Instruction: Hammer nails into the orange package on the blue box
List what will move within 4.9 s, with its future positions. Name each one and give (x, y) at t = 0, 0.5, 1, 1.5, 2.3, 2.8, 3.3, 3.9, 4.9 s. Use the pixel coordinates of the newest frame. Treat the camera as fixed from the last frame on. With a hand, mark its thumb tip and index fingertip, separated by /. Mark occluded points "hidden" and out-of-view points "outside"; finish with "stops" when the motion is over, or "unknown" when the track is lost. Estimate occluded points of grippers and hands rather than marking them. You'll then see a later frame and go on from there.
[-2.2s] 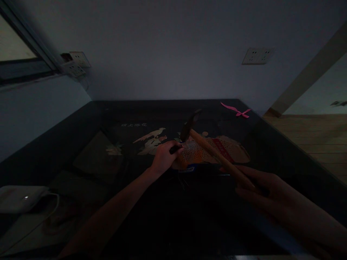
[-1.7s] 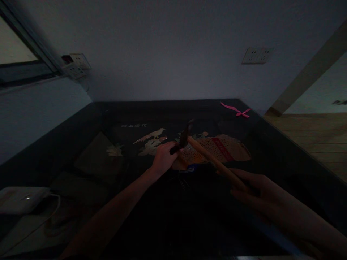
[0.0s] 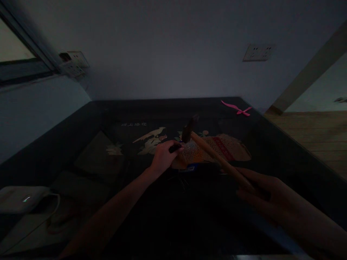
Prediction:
wooden-handled hammer: (213, 152) (211, 154) (209, 157) (209, 157) (210, 155) (211, 154) (218, 149) (224, 150) (219, 155)
small metal nail: (183, 148) (182, 147) (179, 150) (180, 149) (182, 148) (181, 147) (183, 147) hidden (188, 186)
left hand: (181, 149)/(182, 147) (180, 148)/(182, 146) (181, 148)/(181, 147) (180, 148)/(180, 146) (180, 148)/(181, 147) (181, 148)/(180, 147) (182, 149)/(182, 145) (186, 202)/(182, 194) (185, 185)/(185, 186)
right hand: (233, 189)/(220, 170) (231, 189)/(218, 171) (232, 191)/(216, 173) (231, 190)/(216, 172) (231, 190)/(217, 171) (231, 192)/(220, 172) (225, 180)/(217, 165) (229, 181)/(221, 167) (227, 184)/(218, 170)

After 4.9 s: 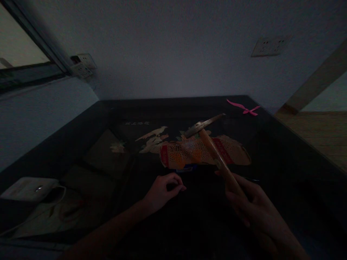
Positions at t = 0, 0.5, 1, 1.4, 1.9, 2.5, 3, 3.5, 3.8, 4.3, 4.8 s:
wooden-handled hammer: (217, 157) (219, 155) (218, 155) (217, 156) (216, 157) (213, 158) (212, 155) (209, 156) (213, 154) (208, 159) (211, 158)
small metal nail: (184, 187) (186, 189) (181, 142) (183, 143) (183, 144) (181, 147) stops
left hand: (182, 186)/(182, 186) (181, 189)/(185, 184) (181, 142)/(180, 141) (181, 145)/(182, 144) (182, 147)/(182, 145) (181, 148)/(182, 147) (181, 148)/(180, 141) stops
right hand: (223, 188)/(216, 172) (222, 185)/(217, 170) (222, 184)/(217, 171) (221, 183)/(215, 171) (220, 184)/(215, 170) (227, 196)/(219, 174) (228, 195)/(220, 173) (227, 196)/(218, 174) (228, 197)/(221, 173) (224, 197)/(216, 175) (226, 196)/(218, 174)

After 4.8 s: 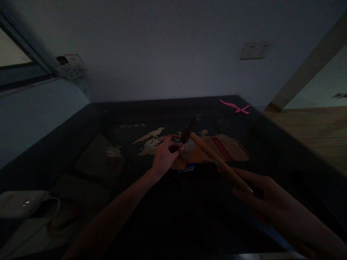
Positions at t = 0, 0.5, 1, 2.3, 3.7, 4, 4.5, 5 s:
wooden-handled hammer: (213, 155) (215, 153) (209, 160) (211, 155) (211, 160) (218, 159) (215, 161) (213, 160)
left hand: (182, 148)/(180, 139) (181, 148)/(178, 139) (181, 149)/(178, 140) (181, 148)/(178, 136) (182, 148)/(180, 138) (180, 153)/(181, 139) (175, 150)/(179, 148) (179, 150)/(180, 148)
right hand: (230, 190)/(220, 170) (230, 190)/(220, 170) (227, 192)/(215, 174) (227, 191)/(215, 172) (225, 191)/(215, 175) (230, 193)/(222, 177) (228, 195)/(218, 177) (225, 191)/(216, 174)

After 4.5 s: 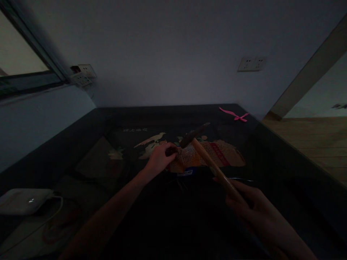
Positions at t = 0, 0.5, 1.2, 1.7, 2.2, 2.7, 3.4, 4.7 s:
right hand: (222, 197)/(214, 181) (221, 193)/(213, 178) (220, 195)/(212, 181) (220, 194)/(214, 180) (218, 190)/(211, 178) (220, 195)/(210, 176) (223, 194)/(214, 178) (223, 194)/(214, 177)

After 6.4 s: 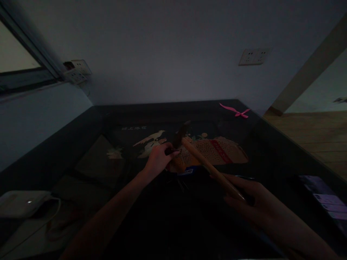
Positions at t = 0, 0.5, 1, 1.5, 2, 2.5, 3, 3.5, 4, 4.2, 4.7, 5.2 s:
wooden-handled hammer: (206, 163) (204, 164) (206, 164) (226, 166) (224, 168) (226, 170) (223, 170) (219, 168) (219, 170) (220, 166) (219, 153) (214, 155)
small metal nail: (179, 152) (178, 152) (178, 152) hidden hidden hidden hidden (185, 146) (184, 148) stops
left hand: (177, 152)/(175, 152) (176, 153)/(176, 153) (175, 153)/(176, 152) (171, 148)/(170, 141) (170, 182)/(171, 179) (163, 183)/(164, 184) (171, 194)/(173, 197) (183, 147)/(184, 146) (184, 149)/(184, 148) stops
right hand: (222, 195)/(210, 176) (223, 195)/(207, 175) (224, 197)/(211, 177) (231, 199)/(221, 183) (229, 204)/(220, 186) (230, 204)/(221, 186) (228, 202)/(218, 186) (224, 199)/(217, 186) (223, 199)/(216, 186) (223, 195)/(217, 181) (240, 192)/(230, 172) (235, 192)/(225, 174)

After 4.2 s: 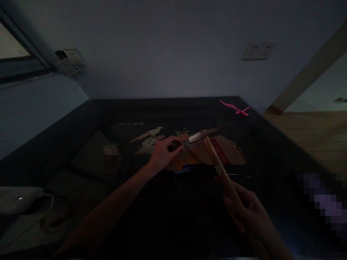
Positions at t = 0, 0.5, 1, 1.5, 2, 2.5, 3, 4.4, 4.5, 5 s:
wooden-handled hammer: (218, 165) (218, 152) (213, 154) (217, 151) (210, 158) (213, 155) (216, 153) (215, 156) (215, 156) (211, 159)
right hand: (221, 195)/(214, 180) (238, 194)/(229, 172) (234, 193)/(224, 174) (235, 190)/(225, 167) (232, 194)/(217, 172) (233, 193)/(218, 172) (234, 194)/(220, 170) unknown

